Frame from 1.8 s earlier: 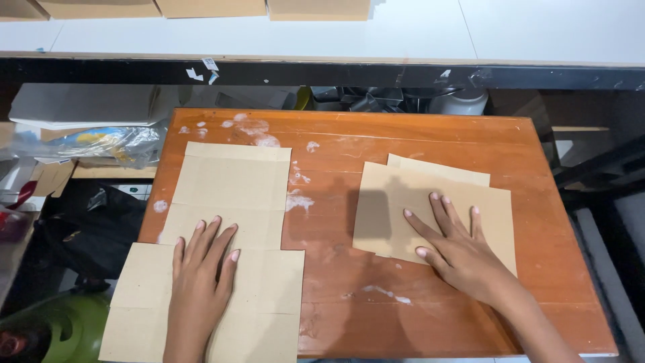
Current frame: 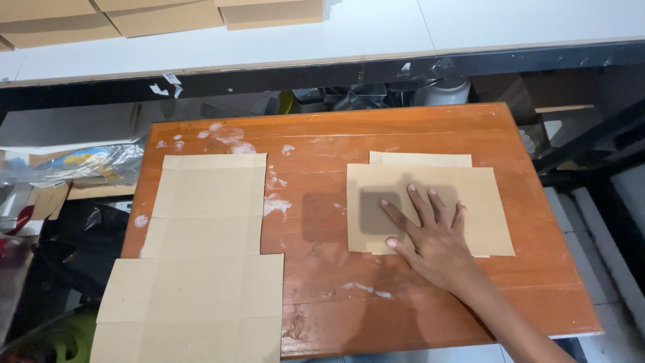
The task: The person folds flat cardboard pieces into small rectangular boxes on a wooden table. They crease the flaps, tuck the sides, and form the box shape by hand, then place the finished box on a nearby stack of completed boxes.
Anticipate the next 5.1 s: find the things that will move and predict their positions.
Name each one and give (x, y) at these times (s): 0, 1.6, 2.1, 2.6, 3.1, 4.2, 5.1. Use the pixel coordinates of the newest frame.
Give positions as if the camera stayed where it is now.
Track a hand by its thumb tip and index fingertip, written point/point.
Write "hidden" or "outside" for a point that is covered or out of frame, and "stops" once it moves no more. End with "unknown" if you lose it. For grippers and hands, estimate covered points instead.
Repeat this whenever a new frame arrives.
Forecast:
flat brown cardboard box blank: (427, 207) (430, 207) (428, 206) (431, 276) (414, 259) (411, 254) (407, 248)
right hand: (385, 241)/(383, 207) (390, 246)/(396, 188) (428, 207)/(423, 162) outside/(433, 308) (429, 361)/(416, 294) (386, 175)/(387, 154) (386, 182)/(385, 179)

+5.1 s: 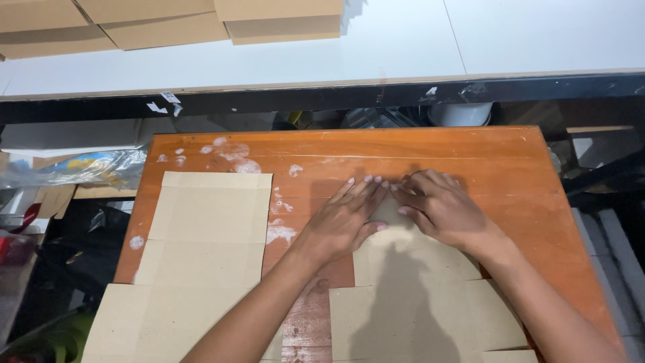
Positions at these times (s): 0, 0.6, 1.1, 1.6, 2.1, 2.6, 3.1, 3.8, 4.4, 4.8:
flat brown cardboard box blank: (421, 287) (425, 292) (423, 291) (431, 293) (430, 292) (428, 288) (415, 285) (406, 290) stops
left hand: (387, 223)/(387, 190) (385, 224)/(386, 196) (383, 224)/(383, 195) (392, 246)/(387, 196) (394, 245)/(388, 196) (392, 256)/(385, 188) (370, 228)/(361, 166) (345, 220)/(379, 212) (384, 248)/(384, 209) (381, 246)/(386, 209)
right hand: (400, 210)/(400, 205) (418, 219)/(422, 192) (422, 218)/(430, 183) (419, 215)/(431, 181) (403, 215)/(405, 173) (415, 207)/(414, 178) (445, 201)/(436, 196) (437, 268)/(417, 254) (369, 262)/(381, 214) (423, 248)/(432, 209)

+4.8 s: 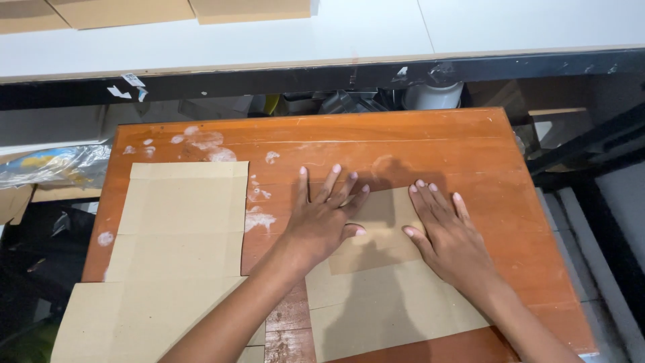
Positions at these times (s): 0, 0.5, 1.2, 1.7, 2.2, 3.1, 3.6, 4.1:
flat brown cardboard box blank: (391, 267) (395, 265) (394, 269) (400, 265) (405, 273) (402, 259) (392, 248) (391, 246)
left hand: (363, 228)/(367, 192) (422, 233)/(410, 193) (351, 231)/(343, 196) (408, 237)/(405, 201) (329, 252)/(332, 216) (331, 327)/(320, 286) (328, 343)/(304, 305) (358, 360)/(371, 332)
right hand: (403, 227)/(411, 190) (410, 225)/(413, 190) (405, 227)/(409, 193) (407, 227)/(415, 189) (396, 253)/(413, 191) (378, 221)/(365, 182) (355, 215)/(341, 179) (359, 212)/(345, 180)

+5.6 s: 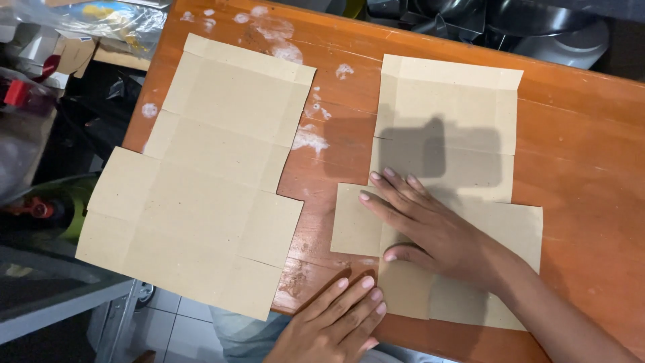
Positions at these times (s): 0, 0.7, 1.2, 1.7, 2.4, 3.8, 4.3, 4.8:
left hand: (381, 335)/(387, 302) (403, 298)/(392, 252) (404, 301)/(400, 249) (408, 332)/(393, 275) (370, 326)/(380, 306) (403, 293)/(399, 257) stops
right hand: (386, 255)/(365, 199) (398, 273)/(393, 180) (399, 273)/(390, 180) (397, 273)/(391, 179) (393, 275)/(390, 179) (376, 187)/(386, 120) (368, 199)/(389, 113) (373, 184)/(396, 108)

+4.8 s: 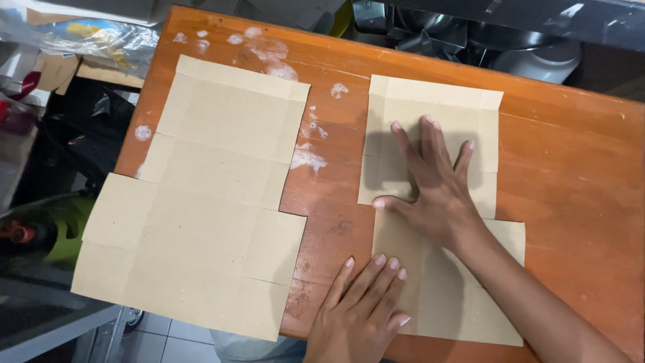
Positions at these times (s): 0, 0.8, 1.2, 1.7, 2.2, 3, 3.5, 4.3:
flat brown cardboard box blank: (435, 214) (444, 219) (444, 218) (444, 221) (436, 227) (427, 228) (431, 224) (439, 232)
left hand: (409, 306)/(404, 272) (414, 311)/(409, 274) (410, 314)/(409, 283) (409, 318)/(409, 282) (398, 250)/(360, 197) (403, 262)/(382, 214) (405, 259)/(386, 214) (374, 228)/(372, 201)
right hand: (375, 200)/(395, 126) (385, 222)/(385, 148) (393, 188)/(394, 132) (398, 218)/(396, 138) (391, 214)/(386, 150) (364, 161)/(377, 94) (364, 166)/(383, 95) (392, 134)/(401, 88)

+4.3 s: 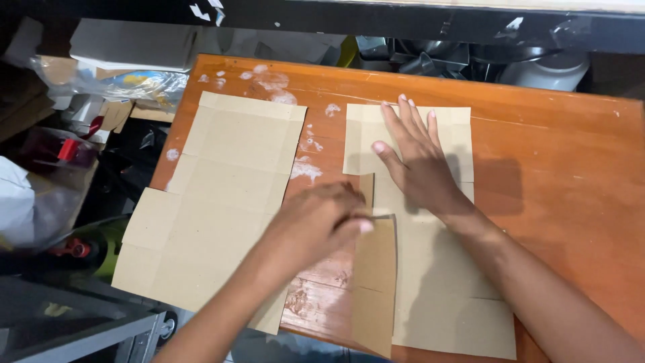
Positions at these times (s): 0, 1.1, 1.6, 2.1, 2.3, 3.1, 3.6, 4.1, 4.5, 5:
flat brown cardboard box blank: (423, 232) (413, 217) (410, 210) (417, 220) (418, 226) (418, 221) (420, 209) (419, 202) stops
left hand: (361, 229)/(361, 206) (372, 192)/(371, 168) (369, 192)/(365, 177) (373, 194)/(368, 178) (375, 194)/(372, 178) (362, 154)/(359, 115) (366, 165)/(365, 130) (372, 169)/(366, 139) (367, 172)/(362, 145) (363, 162)/(364, 134)
right hand: (374, 145)/(381, 105) (359, 145)/(383, 86) (359, 145)/(372, 77) (358, 149)/(374, 79) (362, 124)/(385, 70) (400, 96)/(404, 76) (366, 103)/(403, 60) (362, 110)/(389, 63) (363, 106)/(383, 66) (449, 127)/(474, 97)

